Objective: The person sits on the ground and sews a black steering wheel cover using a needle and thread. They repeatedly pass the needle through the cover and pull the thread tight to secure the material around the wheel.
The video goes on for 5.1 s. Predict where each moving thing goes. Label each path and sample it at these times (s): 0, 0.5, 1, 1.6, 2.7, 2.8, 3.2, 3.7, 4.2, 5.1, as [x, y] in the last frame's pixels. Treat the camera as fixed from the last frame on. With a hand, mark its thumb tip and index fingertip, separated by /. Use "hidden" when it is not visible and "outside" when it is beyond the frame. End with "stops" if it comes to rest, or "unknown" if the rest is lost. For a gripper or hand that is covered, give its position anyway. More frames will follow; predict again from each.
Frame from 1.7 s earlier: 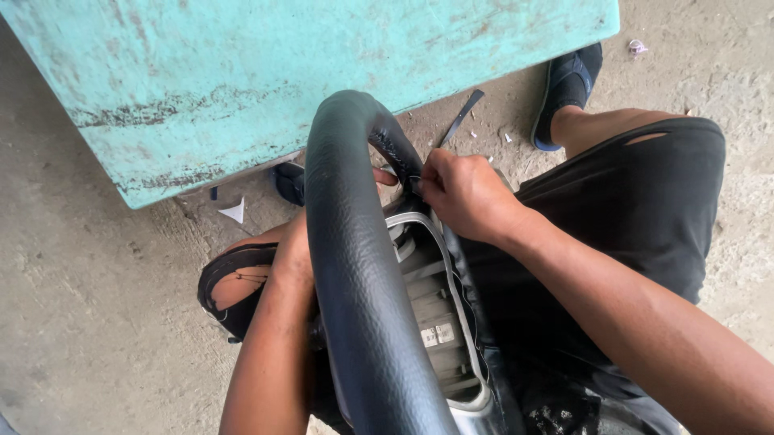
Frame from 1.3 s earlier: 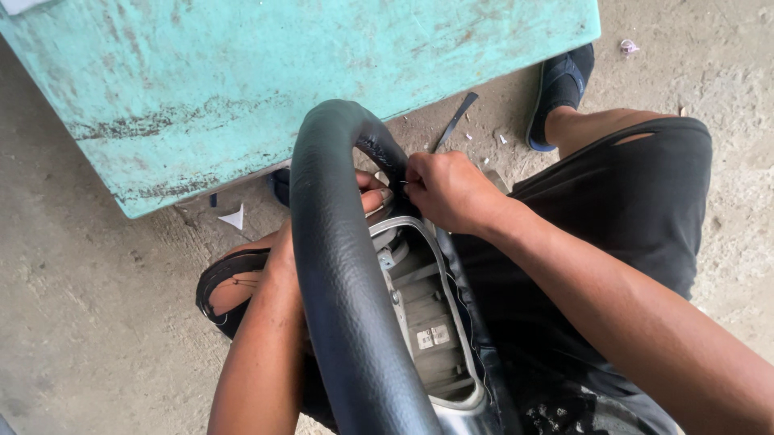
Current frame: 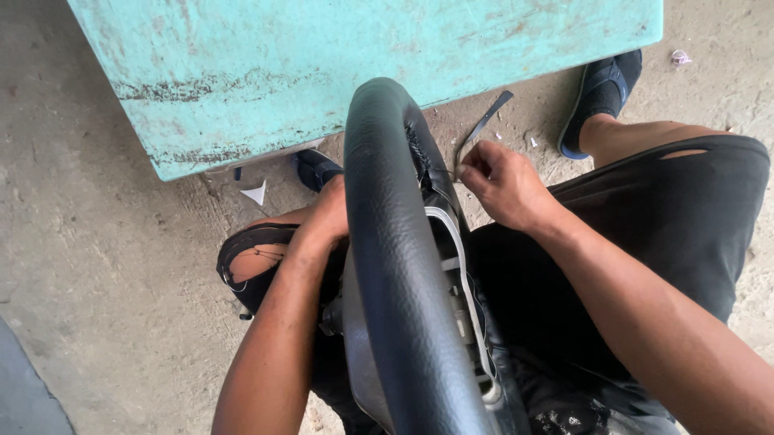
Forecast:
steering wheel with black leather cover: [414, 272] [413, 270] [416, 270] [422, 270] [415, 273] [414, 271] [416, 272] [405, 278] [392, 279] [404, 277]
curved metal needle: hidden hidden hidden hidden hidden hidden [337, 212] [288, 264] hidden hidden
thin black thread: [445, 172] [442, 171] [444, 173] [447, 178] [437, 183] [437, 183] [432, 182] [437, 179] [406, 180] [415, 177]
left hand: [389, 199]/[385, 187] [355, 197]/[354, 210] [356, 193]/[352, 205] [356, 196]/[355, 204] [356, 196]/[352, 206] [355, 197]/[351, 206] [334, 209]/[333, 208] [280, 280]/[276, 281] [269, 393]/[270, 391] [332, 243]/[326, 236]
right hand: [457, 172]/[464, 164] [463, 181]/[465, 176] [457, 177]/[447, 154] [466, 168]/[452, 138] [472, 136]/[474, 155] [469, 137]/[472, 156] [470, 146]/[474, 162] [483, 159]/[481, 167] [496, 136]/[493, 128] [483, 140]/[480, 135]

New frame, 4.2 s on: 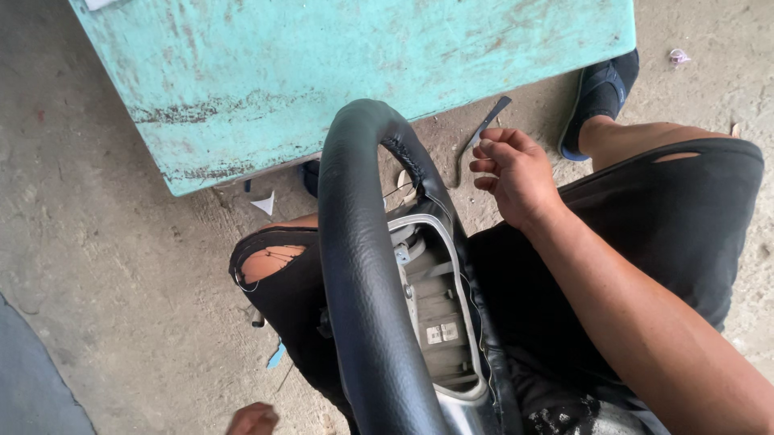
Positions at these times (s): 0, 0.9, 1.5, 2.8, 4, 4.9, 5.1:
steering wheel with black leather cover: [394, 284] [401, 282] [385, 282] [379, 280] [376, 280] [376, 282] [389, 283]
curved metal needle: hidden hidden hidden hidden hidden [410, 162] [510, 158]
thin black thread: [405, 187] [410, 186] [426, 183] [442, 178] [449, 181] [404, 187] [436, 182]
left hand: [279, 396]/[281, 395] [332, 250]/[327, 244] [349, 190]/[353, 181] [362, 192]/[362, 184] [217, 182]/[223, 170] [395, 196]/[392, 172] [376, 187]/[376, 177]
right hand: [487, 144]/[484, 135] [474, 148]/[471, 143] [464, 150]/[462, 148] [457, 154]/[454, 150] [458, 154]/[454, 147] [415, 171]/[414, 179] [516, 173]/[508, 174]

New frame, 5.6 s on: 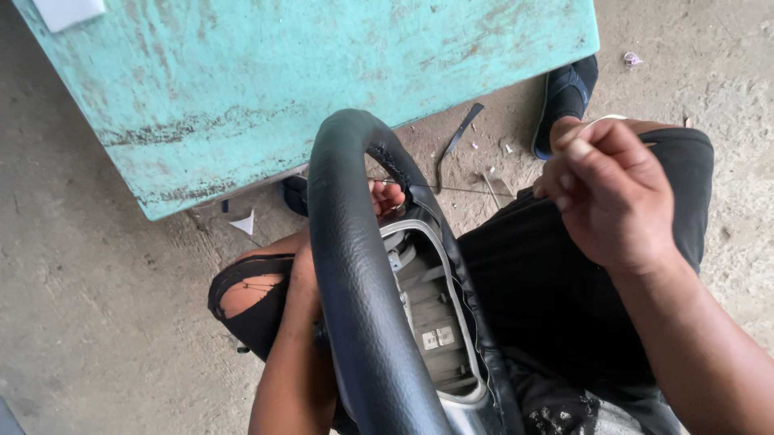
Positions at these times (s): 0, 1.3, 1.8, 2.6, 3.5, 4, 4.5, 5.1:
curved metal needle: [601, 120] [422, 205] [421, 206] [421, 207] [429, 204] [433, 198] stops
thin black thread: [466, 190] [405, 196] [400, 194] stops
left hand: [356, 191]/[379, 185] [395, 198]/[393, 197] [381, 198]/[385, 190] [394, 196]/[396, 197] [382, 199]/[384, 188] [379, 197]/[384, 197] [390, 196]/[390, 192] [393, 197]/[393, 195]
right hand: [577, 147]/[574, 159] [427, 207]/[434, 205] [427, 207]/[433, 209] [427, 210]/[435, 217] [448, 220]/[444, 209] [452, 222]/[444, 210] [455, 220]/[442, 209] [459, 221]/[439, 202]

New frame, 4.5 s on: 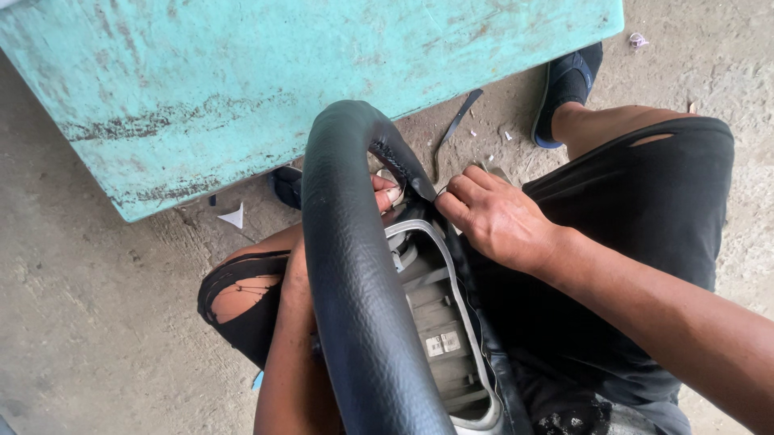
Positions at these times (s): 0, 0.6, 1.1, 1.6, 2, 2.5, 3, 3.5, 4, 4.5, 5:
left hand: [391, 192]/[389, 187] [393, 193]/[393, 190] [391, 192]/[393, 190] [388, 192]/[388, 188] [372, 194]/[385, 188] [379, 197]/[385, 190] [376, 196]/[385, 190] [397, 192]/[395, 190] [394, 196]/[394, 194] stops

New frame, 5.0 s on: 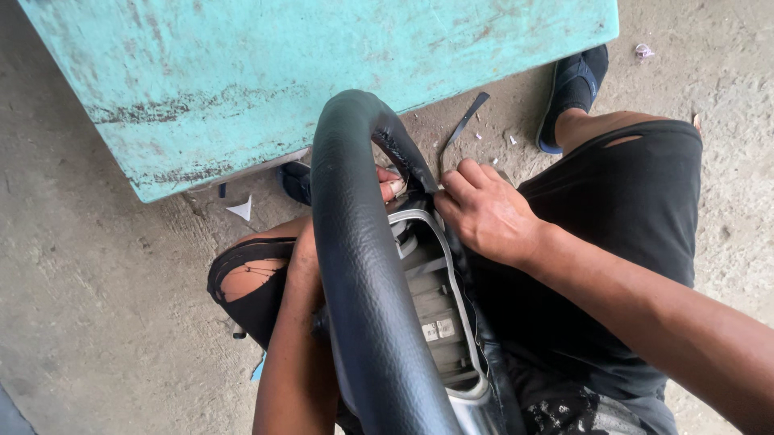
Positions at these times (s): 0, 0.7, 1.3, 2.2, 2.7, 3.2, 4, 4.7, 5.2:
curved metal needle: [437, 188] [432, 187] [436, 190] [430, 187] hidden hidden hidden [415, 177] [478, 183]
thin black thread: [402, 182] [403, 184] [403, 184] [405, 183] [405, 183] [403, 184] [406, 184] [401, 185] [475, 162]
right hand: [453, 218]/[443, 200] [443, 208]/[438, 191] [439, 191]/[449, 195] [439, 202]/[441, 197] [436, 176]/[434, 153] [416, 172]/[426, 162] [430, 172]/[444, 157] [418, 179]/[428, 173] [560, 130]/[576, 136]

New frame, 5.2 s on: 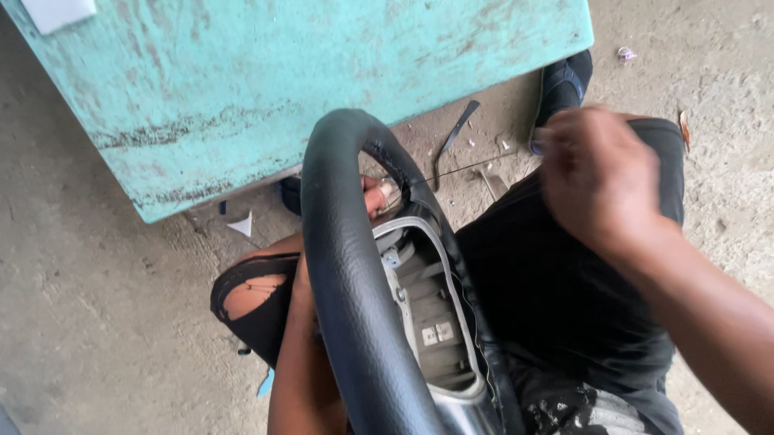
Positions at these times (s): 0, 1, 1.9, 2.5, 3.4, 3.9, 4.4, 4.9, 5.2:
steering wheel with black leather cover: [387, 288] [388, 288] [383, 288] [379, 288] [378, 287] [386, 289] [389, 290] [378, 289] [360, 291]
curved metal needle: [467, 188] [664, 200] [664, 200] [664, 200] [664, 200] hidden hidden hidden hidden
thin black thread: [466, 168] [426, 191] [426, 187] [426, 187] [417, 188] [407, 190] [413, 195] [418, 194] hidden
left hand: [388, 186]/[384, 193] [385, 193]/[386, 197] [370, 187]/[376, 184] [373, 208]/[374, 211] [376, 195]/[377, 196] [348, 189]/[347, 190] [357, 199]/[352, 192] [383, 187]/[384, 186] [388, 196]/[389, 199]
right hand: [544, 135]/[559, 139] [428, 199]/[437, 182] [443, 185]/[442, 191] [444, 185]/[453, 202] [441, 184]/[459, 202] [458, 130]/[458, 158] [452, 130]/[457, 153] [449, 140]/[454, 157] [427, 177]/[432, 172]

